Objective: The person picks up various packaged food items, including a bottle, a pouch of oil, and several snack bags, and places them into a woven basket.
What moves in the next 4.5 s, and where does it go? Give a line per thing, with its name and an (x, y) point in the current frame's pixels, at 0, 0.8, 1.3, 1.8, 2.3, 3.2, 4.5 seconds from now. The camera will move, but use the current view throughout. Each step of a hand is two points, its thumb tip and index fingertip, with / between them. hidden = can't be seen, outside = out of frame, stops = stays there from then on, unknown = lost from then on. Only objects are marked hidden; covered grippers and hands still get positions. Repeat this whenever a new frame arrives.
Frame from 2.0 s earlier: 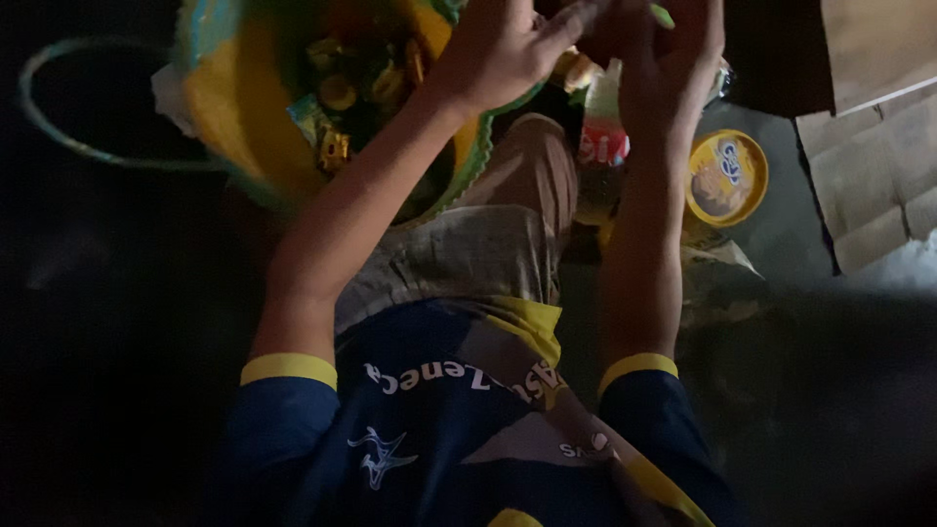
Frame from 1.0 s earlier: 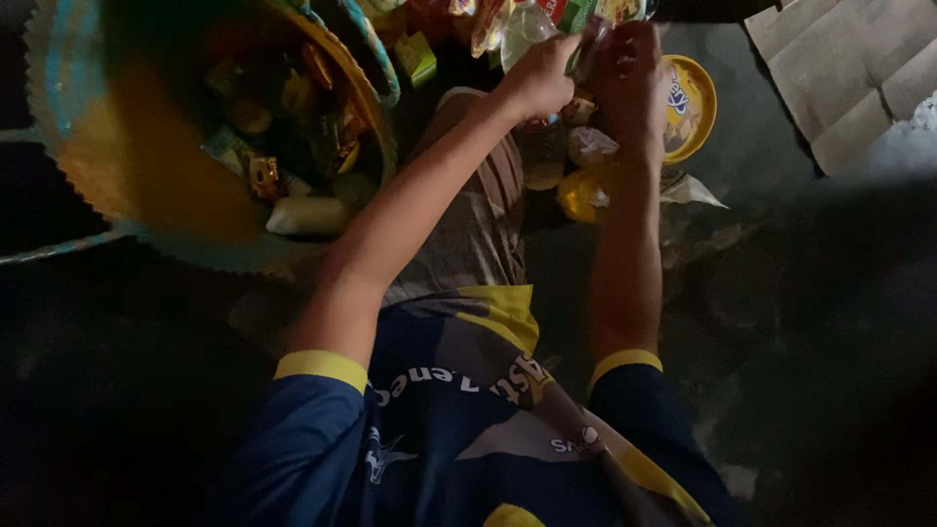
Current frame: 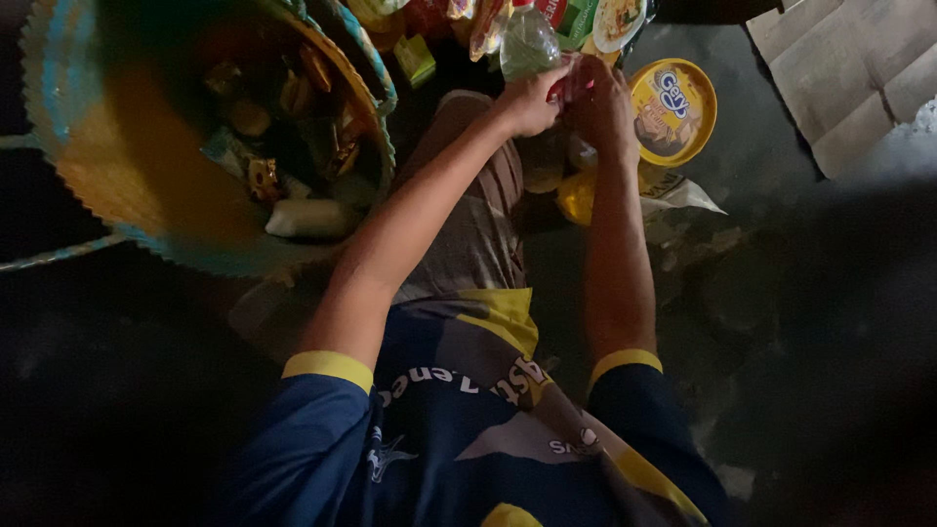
small dark red snack packet: (574, 91) hidden hidden (545, 87) stops
left hand: (553, 105)/(562, 63) (531, 87)/(545, 23) (463, 89)/(464, 23) unknown
right hand: (571, 97)/(584, 59) (578, 46)/(574, 36) (486, 36)/(485, 24) (224, 133)/(190, 133) (175, 63)/(163, 62) (259, 78)/(247, 62) (248, 82)/(231, 47)

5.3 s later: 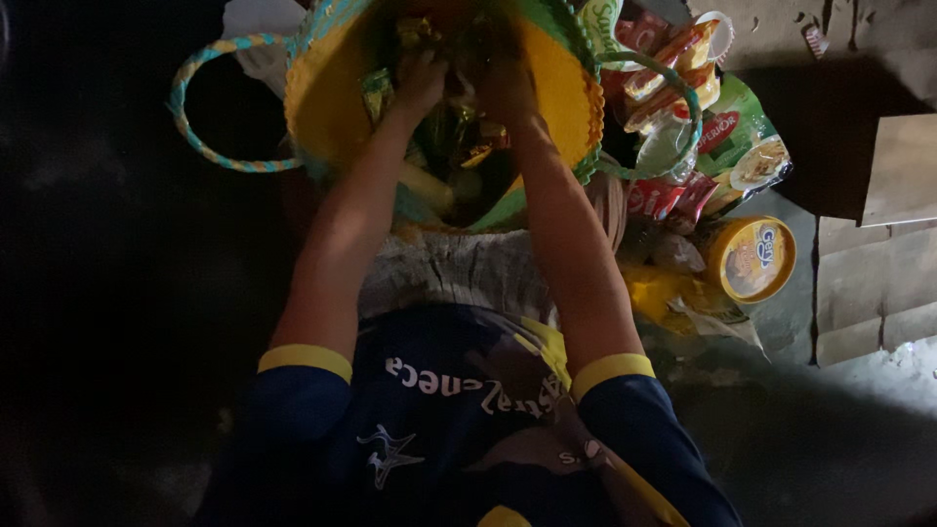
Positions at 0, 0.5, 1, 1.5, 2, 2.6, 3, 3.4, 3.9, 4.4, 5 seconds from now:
clear and green wrapped pastry: hidden (453, 58) (455, 47) (467, 47) (488, 39) (549, 38) (599, 57) (741, 80) (877, 172) (817, 176) (737, 181)
left hand: (444, 61)/(442, 50) (428, 65)/(424, 32) (428, 56)/(424, 29) (438, 33)/(445, 21) (452, 28)/(461, 29) (489, 27)/(506, 23) (534, 35)/(542, 37) (656, 32)/(666, 21) (801, 129)/(811, 106) (745, 141)/(776, 116) (679, 171)/(689, 154)
right hand: (468, 70)/(478, 32) (453, 79)/(480, 23) (462, 70)/(488, 20) (460, 64)/(486, 23) (506, 37)/(523, 10) (541, 55)/outside (584, 77)/(638, 29) (707, 85)/(795, 50) (852, 179)/(902, 157) (809, 191)/(845, 179) (733, 192)/(760, 185)

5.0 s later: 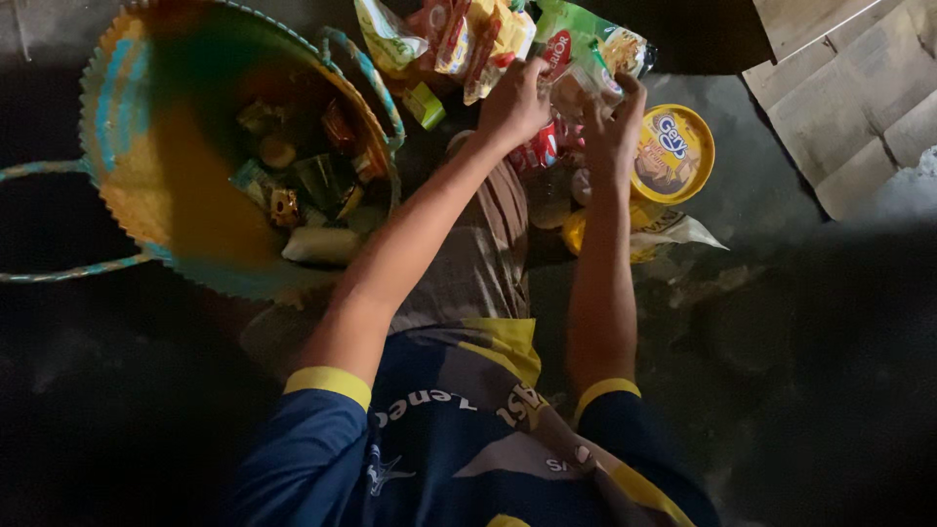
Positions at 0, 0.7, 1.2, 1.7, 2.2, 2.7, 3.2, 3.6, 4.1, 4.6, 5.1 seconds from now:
clear and green wrapped pastry: (583, 85) (565, 89) (571, 90) (555, 80) stops
left hand: (543, 92)/(541, 69) (535, 113)/(549, 84) (538, 110)/(552, 80) (545, 94)/(558, 49) (523, 75)/(534, 18) (414, 28)/outside (220, 40)/(212, 26) (234, 64)/(206, 40) (294, 104)/(261, 85) (322, 148)/(314, 131) (331, 162)/(334, 150)
right hand: (592, 94)/(620, 68) (568, 94)/(588, 73) (562, 107)/(602, 80) (579, 79)/(584, 68) (556, 46)/(550, 39) (438, 51)/(433, 34) (262, 110)/(243, 98) (136, 186)/(113, 176) (219, 115)/(198, 100) (306, 131)/(296, 120) (305, 122)/(297, 106)

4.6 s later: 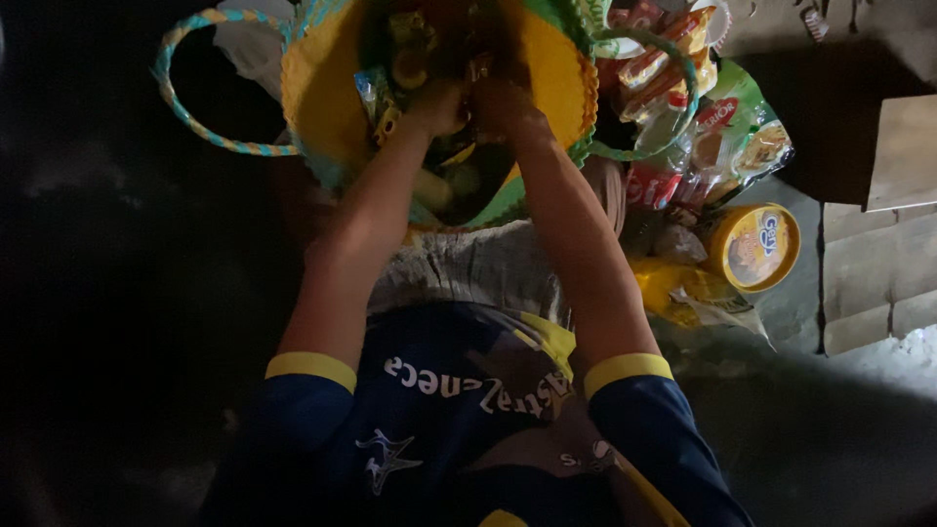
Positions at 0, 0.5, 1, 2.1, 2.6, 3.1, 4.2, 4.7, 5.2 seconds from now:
pink snack packet: (477, 73) (479, 85) (484, 84) (480, 61) (488, 57) (486, 37) (616, 41) (745, 69) (819, 118)
left hand: (464, 115)/(464, 97) (465, 130)/(470, 122) (467, 144)/(463, 129) (472, 86)/(467, 64) (466, 72)/(466, 59) (460, 54)/(458, 36) outside unknown
right hand: (477, 95)/(472, 80) (483, 86)/(482, 70) (486, 89)/(488, 73) (485, 59)/(488, 40) (487, 54)/(493, 34) (500, 38)/(511, 14) (612, 63)/(645, 21) (736, 85)/(746, 57) (796, 137)/(804, 115)

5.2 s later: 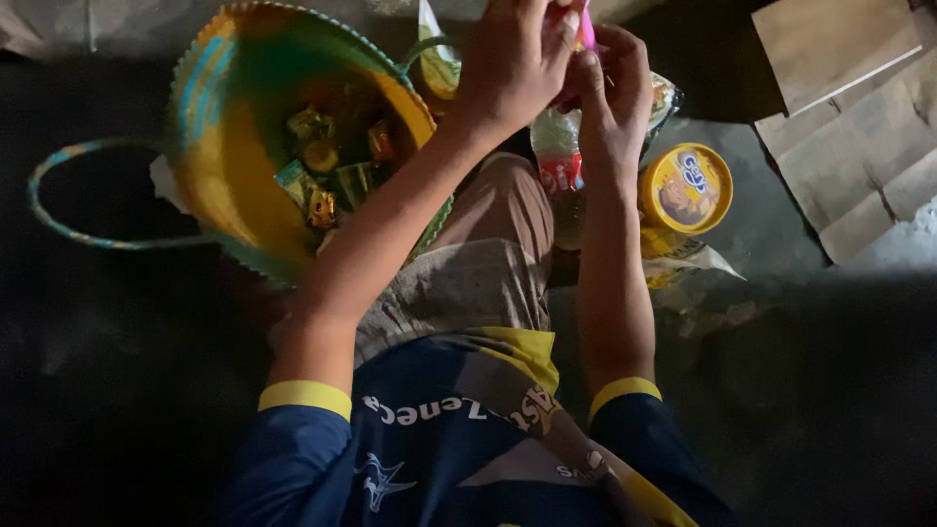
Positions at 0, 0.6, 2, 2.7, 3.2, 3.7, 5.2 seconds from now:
pink snack packet: (580, 35) (632, 76) (610, 119) (587, 120) (561, 122) stops
left hand: (574, 17)/outside (625, 69)/(616, 56) (559, 134)/(587, 111) (603, 68)/(619, 44) (458, 43)/(460, 7) unknown
right hand: (590, 56)/(590, 32) (635, 91)/(637, 81) (616, 134)/(627, 120) (599, 92)/(602, 81) (493, 44)/(495, 26) (297, 86)/(284, 69) (354, 114)/(353, 103)

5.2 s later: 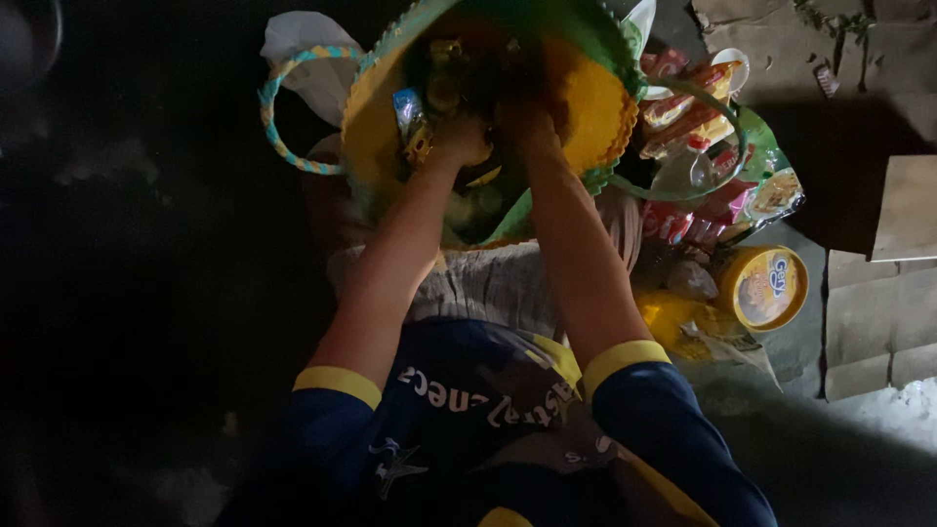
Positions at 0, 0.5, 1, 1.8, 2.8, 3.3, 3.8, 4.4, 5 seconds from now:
red-orange snack packet: hidden hidden hidden hidden (495, 97) (506, 43) (528, 38) (563, 43) (690, 104)
left hand: (489, 144)/(485, 125) (483, 148)/(473, 132) (482, 148)/(474, 135) (485, 150)/(476, 138) (502, 122)/(491, 117) (495, 42)/(500, 32) (524, 46)/(527, 32) (557, 53)/(559, 39) (723, 76)/(726, 53)
right hand: (506, 110)/(508, 101) (505, 121)/(506, 114) (509, 124)/(510, 117) (507, 131)/(506, 126) (521, 89)/(520, 78) (544, 54)/(546, 40) (586, 48)/(583, 54) (634, 50)/(627, 48) (796, 117)/(789, 105)

